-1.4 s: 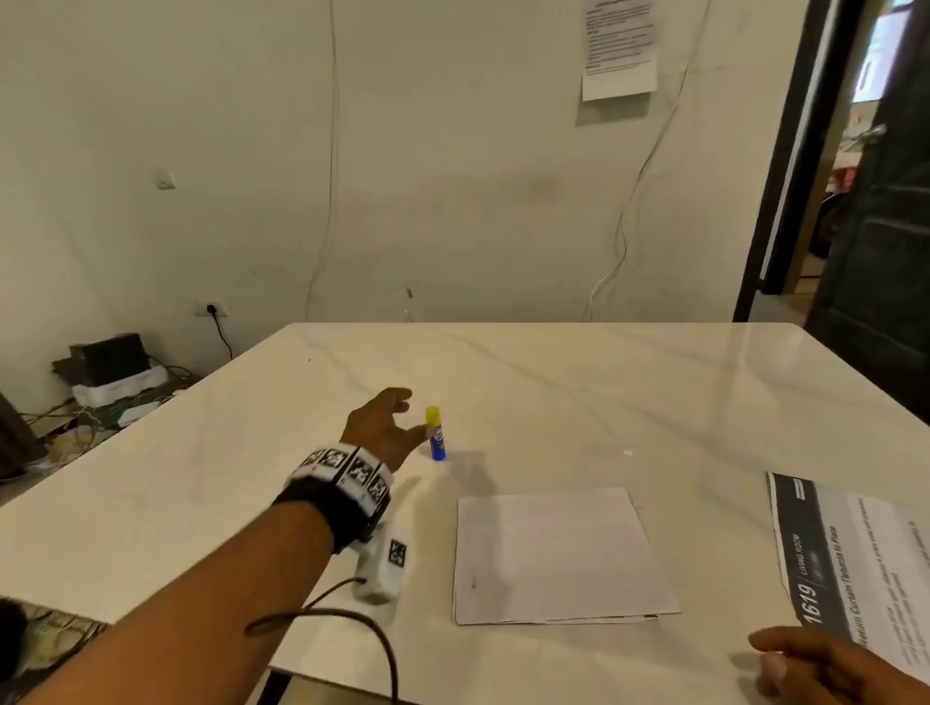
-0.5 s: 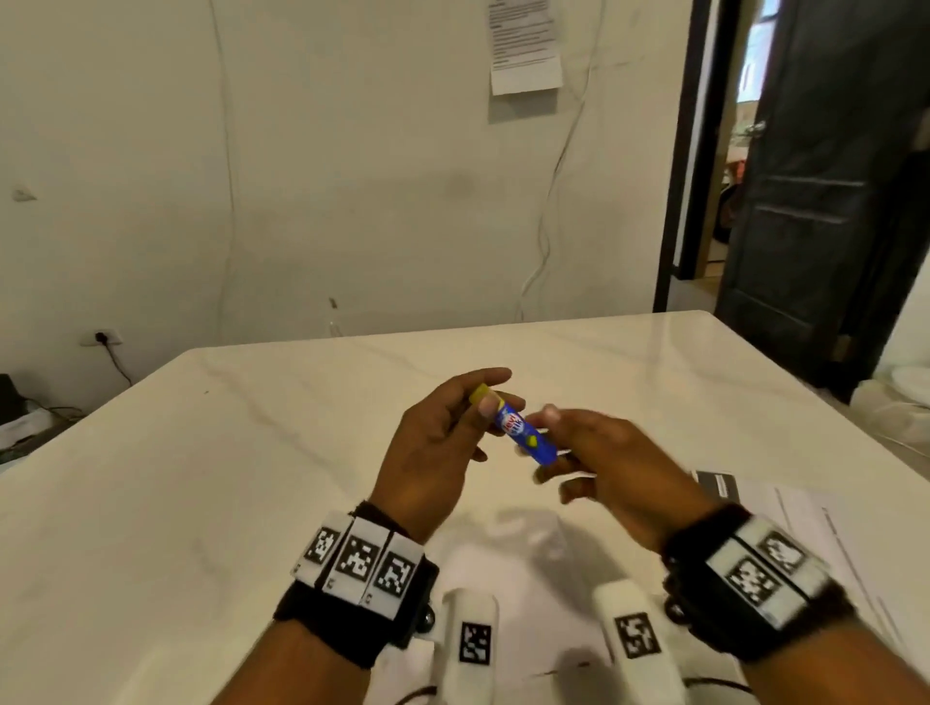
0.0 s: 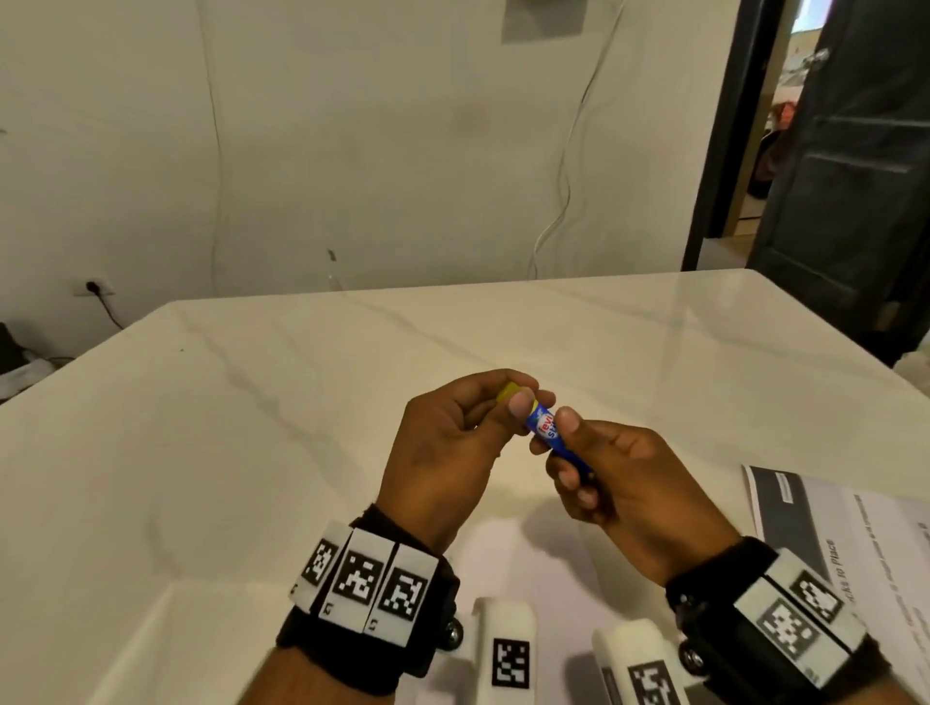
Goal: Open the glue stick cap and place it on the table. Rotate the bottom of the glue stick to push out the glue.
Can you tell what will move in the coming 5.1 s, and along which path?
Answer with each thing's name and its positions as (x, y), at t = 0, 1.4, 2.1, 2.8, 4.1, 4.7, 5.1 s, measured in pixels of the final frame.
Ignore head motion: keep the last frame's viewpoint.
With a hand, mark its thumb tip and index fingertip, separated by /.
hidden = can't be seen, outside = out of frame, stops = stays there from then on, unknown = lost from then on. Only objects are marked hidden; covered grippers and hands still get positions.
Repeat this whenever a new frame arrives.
blue glue stick: (554, 436) (562, 421) (542, 419) (544, 424) (531, 412) (532, 414) (538, 417)
yellow glue cap: (513, 395) (310, 485) (313, 471) stops
left hand: (520, 392)/(530, 388) (326, 469)/(320, 423) (533, 416)/(545, 409) (531, 417)/(541, 409) (515, 410)/(529, 397) (522, 415)/(536, 400) (525, 416)/(538, 403)
right hand: (568, 409)/(532, 450) (581, 431)/(550, 426) (559, 433)/(556, 427) (583, 421)/(556, 454) (566, 427)/(553, 411) (574, 425)/(558, 418) (585, 407)/(548, 442)

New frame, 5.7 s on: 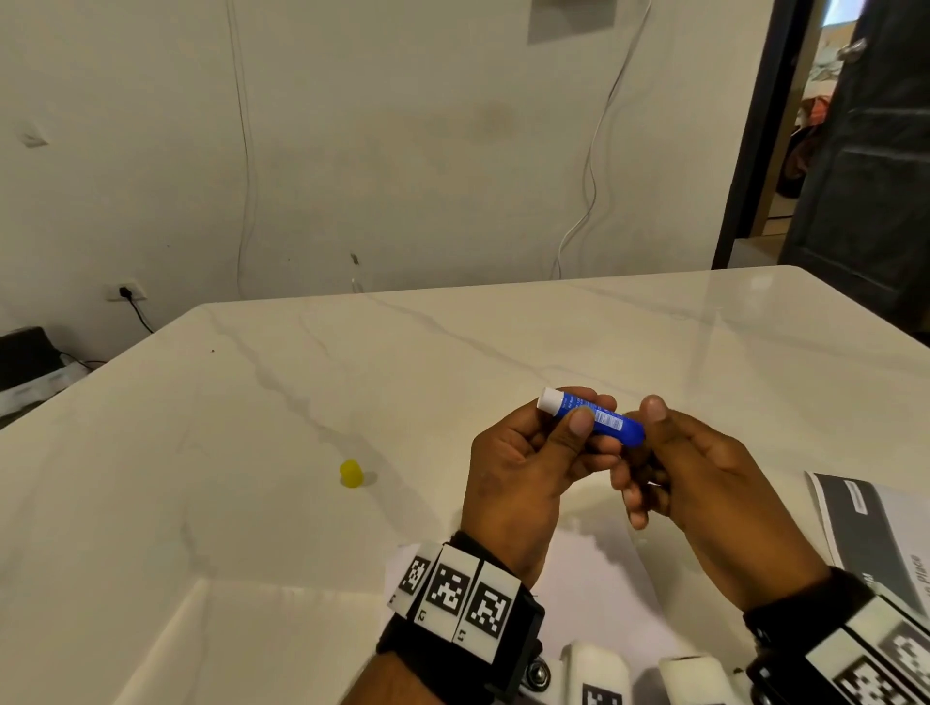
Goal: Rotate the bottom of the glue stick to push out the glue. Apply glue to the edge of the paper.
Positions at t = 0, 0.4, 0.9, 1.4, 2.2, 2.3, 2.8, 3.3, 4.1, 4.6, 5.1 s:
blue glue stick: (593, 417) (597, 421) (593, 418) (592, 419) (588, 417) (583, 413) (589, 415) (613, 398) outside outside outside
blank white paper: (575, 608) (575, 608) (575, 608) (575, 608) (575, 608) (575, 608) (575, 608) (575, 608) outside outside outside
left hand: (579, 415)/(594, 403) (587, 421)/(599, 410) (580, 417)/(595, 407) (584, 420)/(599, 409) (577, 414)/(591, 402) (571, 413)/(586, 399) (579, 413)/(593, 402) (610, 400)/(619, 379) outside/(413, 661) outside outside/(468, 694)
right hand: (655, 400)/(606, 437) (647, 412)/(615, 454) (646, 415)/(612, 448) (640, 427)/(614, 436) (641, 414)/(604, 438) (632, 428)/(610, 421) (642, 416)/(608, 430) (656, 404)/(612, 435) outside outside outside

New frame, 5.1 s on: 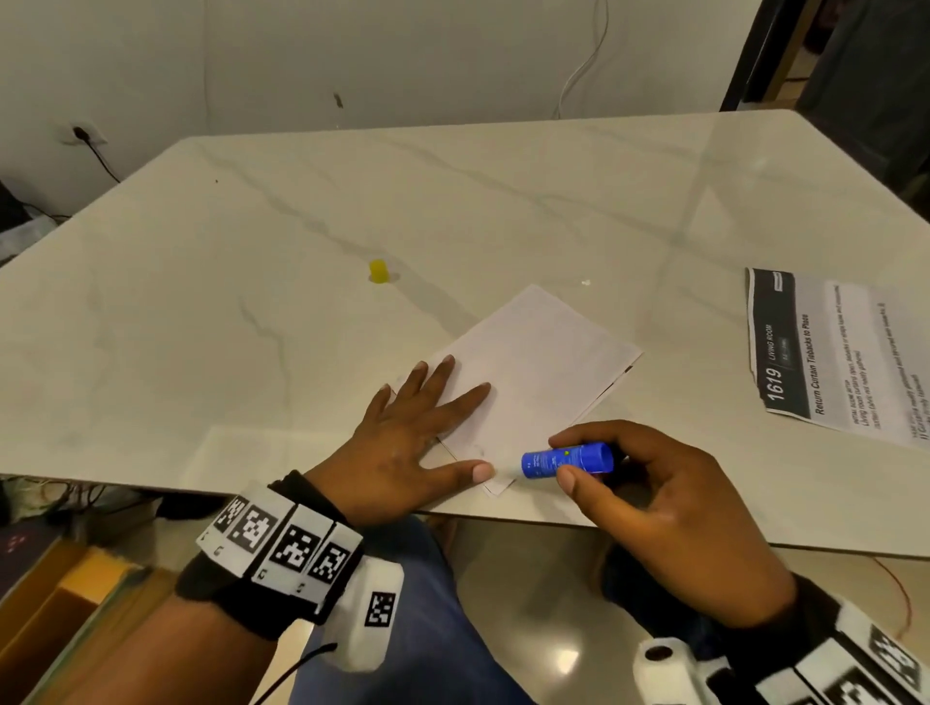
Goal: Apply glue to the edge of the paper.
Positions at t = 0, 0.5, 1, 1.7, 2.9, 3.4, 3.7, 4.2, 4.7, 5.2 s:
blue glue stick: (561, 462) (539, 475) (537, 471) (562, 450) (689, 361) (592, 298) (613, 315) (665, 347) (591, 287) (527, 315)
left hand: (485, 467)/(486, 379) (480, 473)/(486, 381) (481, 472)/(487, 380) (478, 475)/(488, 384) stops
right hand: (565, 478)/(556, 451) (545, 495)/(529, 471) (537, 492)/(524, 467) (561, 466)/(550, 446) (686, 363)/(678, 359) (584, 297)/(580, 290) (606, 317)/(603, 310) (651, 357)/(657, 358) (582, 289)/(583, 287) (539, 310)/(528, 315)

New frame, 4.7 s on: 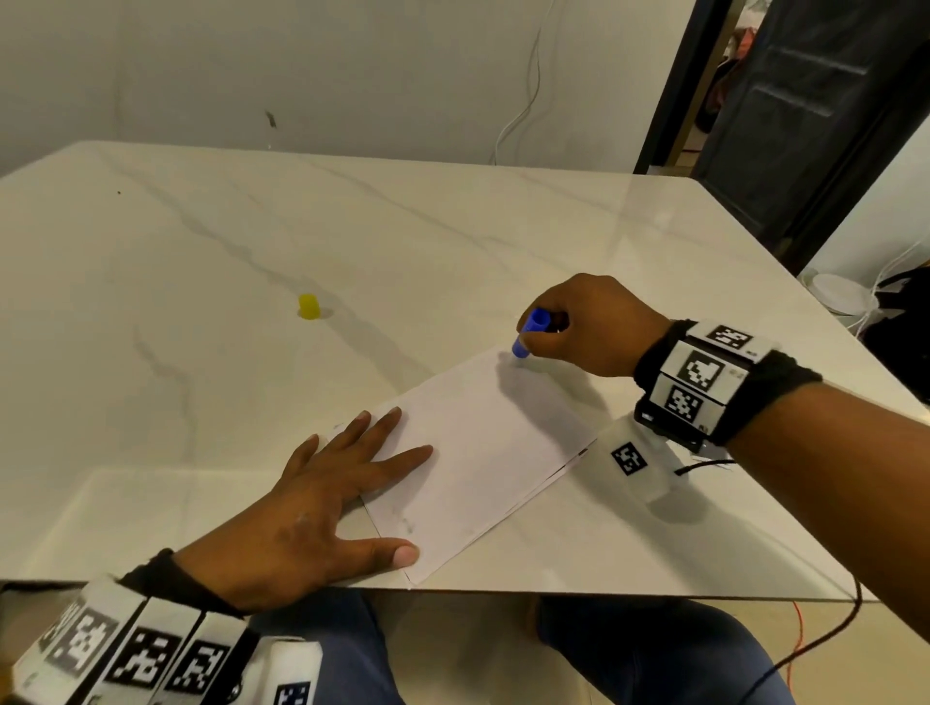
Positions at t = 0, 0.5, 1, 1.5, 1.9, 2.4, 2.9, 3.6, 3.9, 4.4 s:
blue glue stick: (530, 334) (468, 364) (437, 397) (363, 415) (452, 369) (511, 330) (521, 339) (387, 406) (375, 403) (395, 457)
left hand: (417, 547)/(434, 442) (416, 547)/(426, 442) (350, 537)/(366, 457) (363, 532)/(372, 452) (366, 534)/(372, 455) (352, 543)/(374, 468) (344, 548)/(371, 459) (360, 541)/(327, 425) (360, 534)/(332, 418) (364, 533)/(333, 421)
right hand: (522, 336)/(522, 334) (481, 359)/(469, 364) (442, 389)/(432, 389) (351, 412)/(350, 404) (446, 366)/(448, 368) (507, 325)/(506, 331) (518, 333)/(514, 338) (387, 400)/(382, 397) (368, 402)/(365, 395) (385, 463)/(384, 453)

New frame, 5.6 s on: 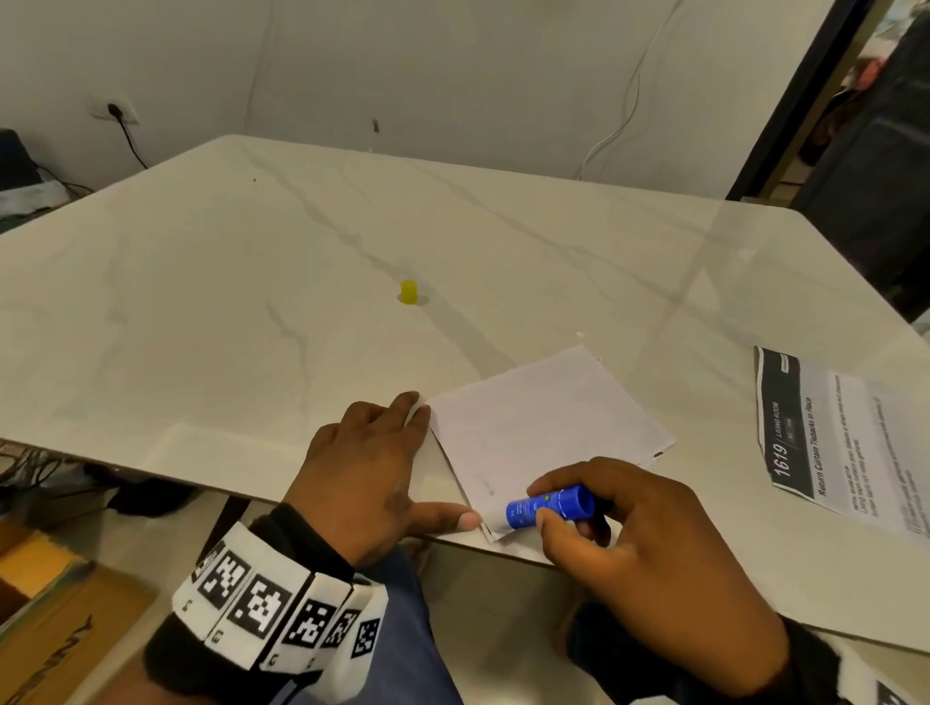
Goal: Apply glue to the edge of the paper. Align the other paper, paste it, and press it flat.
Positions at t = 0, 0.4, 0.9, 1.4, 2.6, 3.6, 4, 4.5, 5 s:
blue glue stick: (543, 509) (553, 516) (638, 447) (583, 481) (657, 382) (575, 349) (545, 276) (463, 273) (454, 291)
left hand: (479, 516)/(435, 399) (488, 499)/(433, 401) (495, 499)/(435, 403) (497, 501)/(436, 398) (497, 503)/(438, 399) (520, 371)/(489, 313) (550, 274)/(555, 268) (470, 280)/(465, 271) (458, 300)/(444, 293)
right hand: (544, 526)/(528, 506) (546, 541)/(541, 524) (633, 450)/(629, 446) (574, 490)/(564, 476) (657, 384)/(647, 372) (615, 372)/(586, 364) (581, 288)/(548, 294) (626, 289)/(595, 283) (629, 287)/(599, 281)

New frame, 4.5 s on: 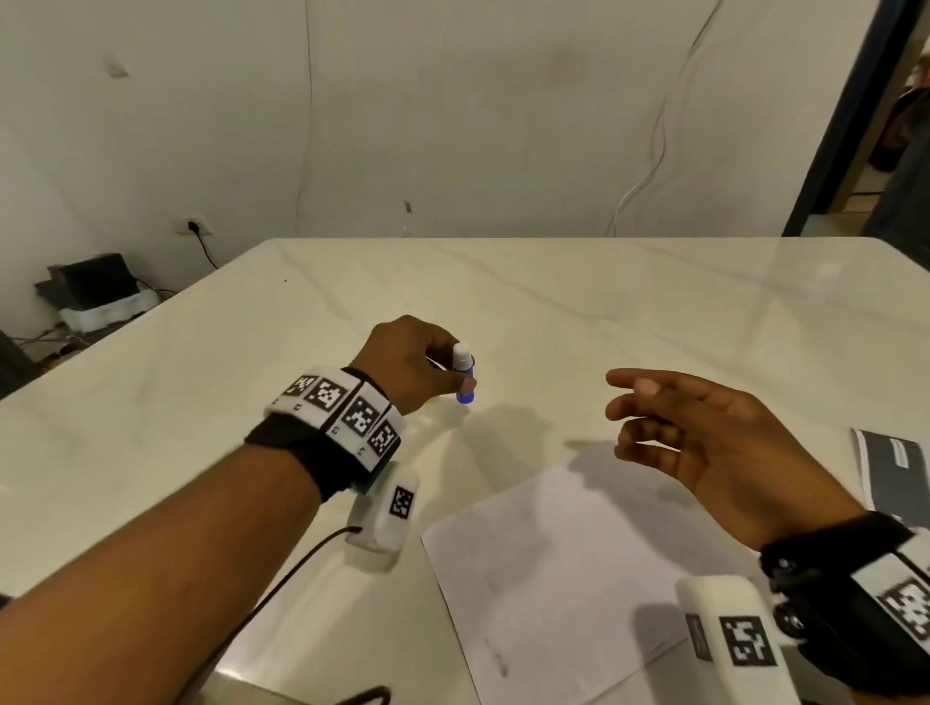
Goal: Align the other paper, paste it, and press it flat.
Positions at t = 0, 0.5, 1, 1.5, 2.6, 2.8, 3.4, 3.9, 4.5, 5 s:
printed paper sheet marked 1619: (894, 472) (894, 472) (894, 472) outside (569, 493) (536, 475) (591, 545) (584, 563) (582, 568) (585, 573)
left hand: (472, 380)/(467, 369) (465, 399)/(450, 391) (458, 442)/(449, 433) (694, 621)/(679, 577) (401, 493)/(420, 491) (388, 472)/(404, 475) (440, 514)/(437, 515) (432, 517)/(430, 521) (435, 524)/(430, 529) (440, 526)/(430, 538)
right hand: (649, 392)/(613, 383) (653, 392)/(615, 383) (851, 495)/(809, 477) outside (754, 437)/(735, 409) (692, 447)/(689, 449) (723, 505)/(723, 522) (704, 522)/(713, 534) (696, 528)/(711, 548) (686, 535)/(711, 553)

